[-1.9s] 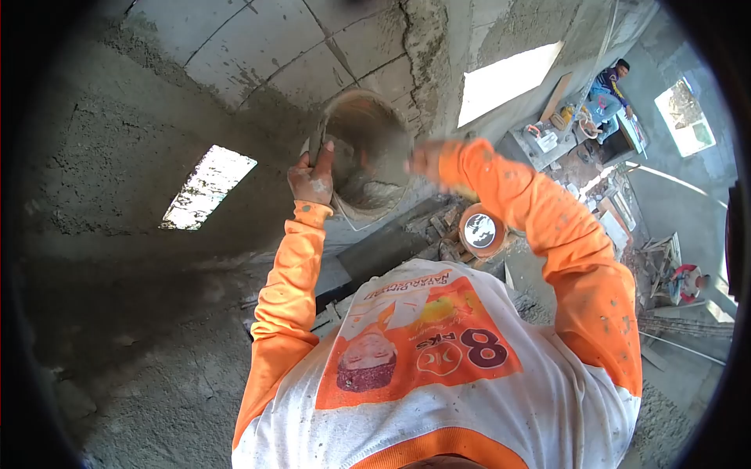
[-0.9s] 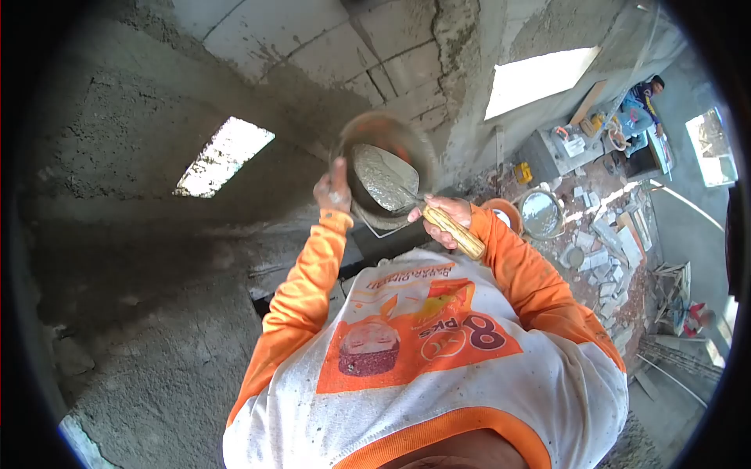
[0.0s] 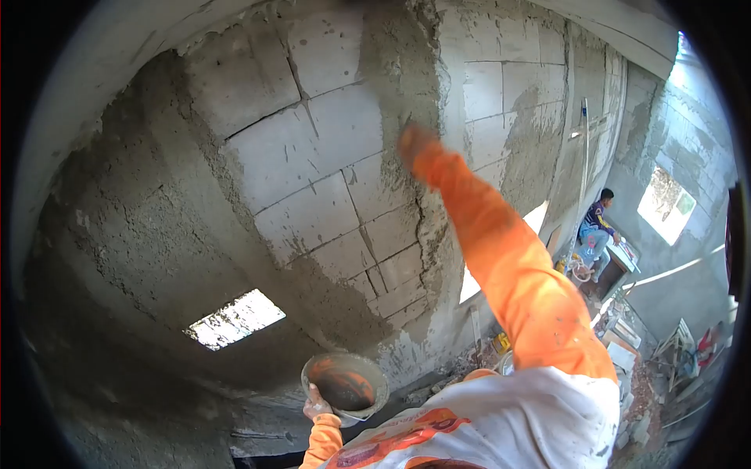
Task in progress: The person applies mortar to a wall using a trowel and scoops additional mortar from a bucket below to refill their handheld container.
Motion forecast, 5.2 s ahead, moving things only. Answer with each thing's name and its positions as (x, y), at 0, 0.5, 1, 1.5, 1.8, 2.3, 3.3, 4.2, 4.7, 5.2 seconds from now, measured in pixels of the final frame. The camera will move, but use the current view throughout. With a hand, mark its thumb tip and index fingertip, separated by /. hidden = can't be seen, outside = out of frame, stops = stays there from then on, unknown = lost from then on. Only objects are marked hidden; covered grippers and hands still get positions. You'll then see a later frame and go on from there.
mortar-coated bucket with orange streaks: (345, 385) (359, 345) (356, 330) (319, 342) (289, 351) (277, 358) (301, 357) (292, 379) hidden hidden
wooden-handled trowel: (406, 127) (386, 335) (370, 308) (372, 289) (345, 367) (320, 345) (328, 326) (338, 348) (530, 163) outside
left hand: (313, 384)/(321, 396) (326, 343)/(327, 361) (330, 325)/(328, 338) (280, 332)/(280, 340) (245, 339)/(251, 343) (241, 346)/(246, 354) (282, 339)/(278, 345) (261, 378)/(275, 383) unknown
right hand: (412, 138)/(421, 135) (407, 351)/(412, 348) (392, 334)/(390, 328) (393, 307)/(387, 300) (360, 383)/(365, 385) (328, 372)/(335, 360) (332, 349)/(336, 342) (350, 346)/(332, 355) (428, 122)/(445, 110) (413, 417)/(415, 415)

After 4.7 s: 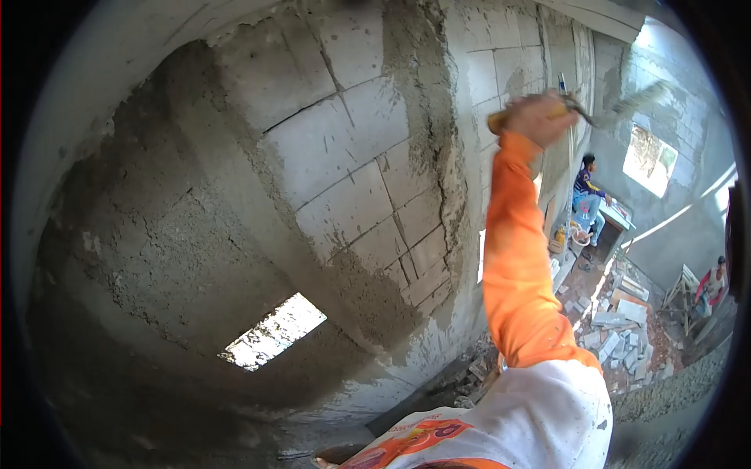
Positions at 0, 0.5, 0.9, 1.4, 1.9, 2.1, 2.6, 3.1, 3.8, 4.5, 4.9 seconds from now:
mortar-coated bucket with orange streaks: hidden hidden hidden (437, 369) (495, 329) (509, 310) (525, 311) (520, 309) (477, 309) (388, 362) (378, 359)
wooden-handled trowel: (587, 116) (572, 407) (543, 462) (543, 441) (569, 335) (556, 337) (548, 332) (528, 315) (485, 326) (413, 382) (407, 367)
right hand: (524, 92)/(523, 85) (481, 385)/(481, 383) (532, 468)/outside (529, 449)/(527, 456) (568, 341)/(570, 342) (556, 338)/(559, 343) (547, 336)/(545, 342) (529, 325)/(532, 328) (493, 333)/(493, 333) (417, 382)/(422, 385) (417, 367)/(419, 380)

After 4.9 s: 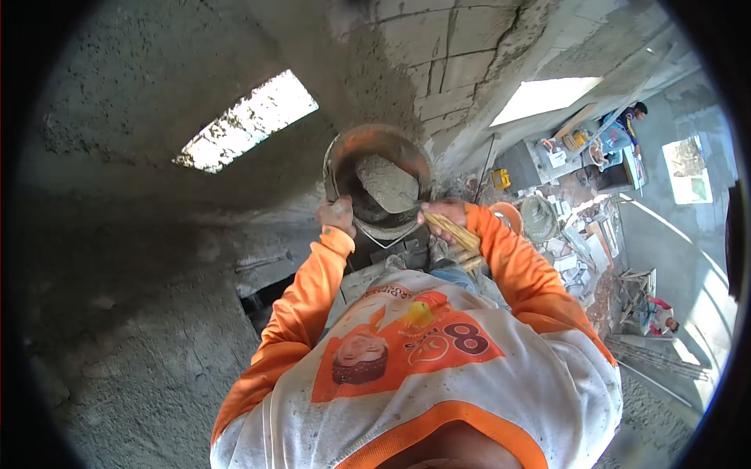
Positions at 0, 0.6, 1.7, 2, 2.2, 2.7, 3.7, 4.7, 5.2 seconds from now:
mortar-coated bucket with orange streaks: (378, 179) (378, 197) (380, 202) (363, 208) (362, 207) (338, 228) (358, 210) (334, 224) (358, 212)
wooden-handled trowel: (413, 203) (666, 78) (404, 228) (405, 234) (407, 197) hidden (383, 247) (481, 9) (393, 193)
left hand: (344, 201)/(347, 196) (345, 214)/(345, 210) (354, 215)/(343, 197) (326, 226)/(325, 217) (328, 228)/(323, 222) (311, 249)/(310, 245) (323, 232)/(321, 216) (303, 246)/(302, 242) (344, 224)/(332, 203)
right hand: (427, 207)/(423, 224) (668, 116)/(641, 73) (404, 233)/(410, 243) (415, 232)/(407, 249) (423, 198)/(403, 215) unknown

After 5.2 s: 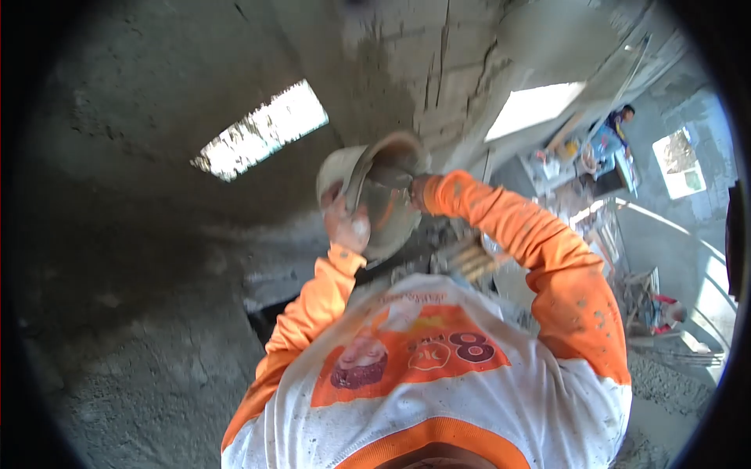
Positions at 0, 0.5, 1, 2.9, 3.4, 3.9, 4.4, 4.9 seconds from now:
mortar-coated bucket with orange streaks: (375, 195) (364, 201) (352, 217) (343, 230) (342, 215) (384, 177) (402, 170) (399, 190)
wooden-handled trowel: (402, 188) (408, 214) hidden hidden (418, 180) (402, 191) (424, 155) (440, 213)
left hand: (363, 207)/(352, 187) (330, 225)/(326, 215) (324, 238)/(322, 232) (318, 251)/(315, 249) (317, 236)/(314, 230) (349, 194)/(347, 179) (375, 180)/(374, 159) (359, 202)/(359, 195)
right hand: (416, 209)/(421, 203) (421, 216)/(413, 233) unknown

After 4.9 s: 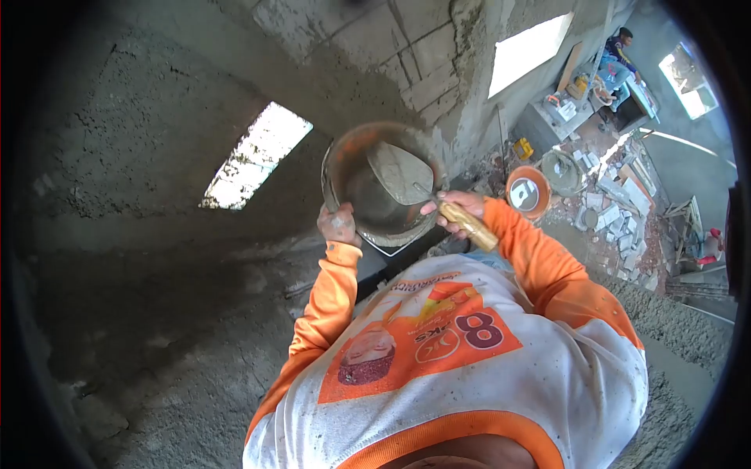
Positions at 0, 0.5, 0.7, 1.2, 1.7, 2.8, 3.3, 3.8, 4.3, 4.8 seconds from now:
mortar-coated bucket with orange streaks: (383, 183) (375, 196) (372, 203) (384, 171) (363, 140) (356, 194) (360, 268) (393, 222) (505, 150) (544, 144)
wooden-handled trowel: (428, 196) hidden outside (409, 147) (391, 162) (418, 157) outside (530, 198) (582, 203) (567, 166)
left hand: (346, 205)/(345, 198) (347, 218)/(345, 213) (345, 224)/(342, 219) (348, 190)/(336, 182) (331, 181)/(325, 172) (332, 221)/(326, 215) (347, 283)/(346, 287) (375, 228)/(367, 233) (493, 138)/(483, 133) (539, 139)/(537, 136)
right hand: (438, 193)/(423, 212) outside outside (437, 180)/(441, 174) (412, 163)/(409, 153) (437, 148)/(412, 167) outside (514, 220)/(517, 222) (579, 210)/(578, 212) (567, 178)/(568, 179)

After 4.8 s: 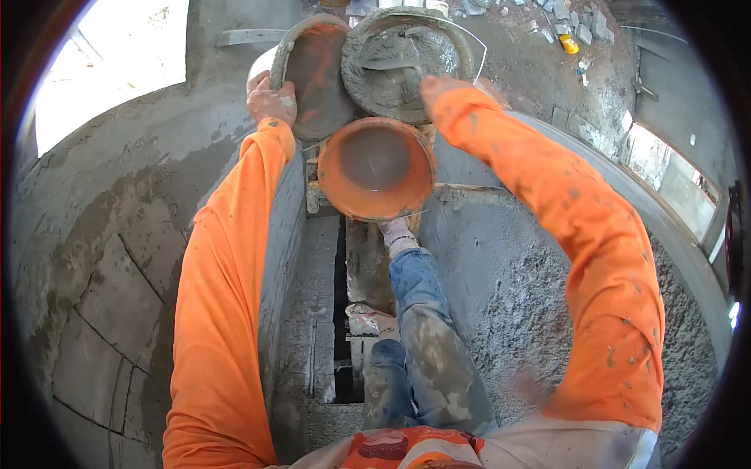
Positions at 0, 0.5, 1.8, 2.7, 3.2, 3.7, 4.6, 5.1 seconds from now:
mortar-coated bucket with orange streaks: (307, 76) (303, 77) (243, 120) outside outside outside outside outside
wooden-handled trowel: (408, 66) (398, 95) (315, 90) outside outside outside hidden outside
left hand: (285, 86)/(276, 81) (272, 89)/(270, 81) (214, 150)/(209, 138) outside outside outside outside outside
right hand: (434, 102)/(434, 94) (399, 115)/(408, 121) (330, 140)/(345, 120) outside outside outside unknown

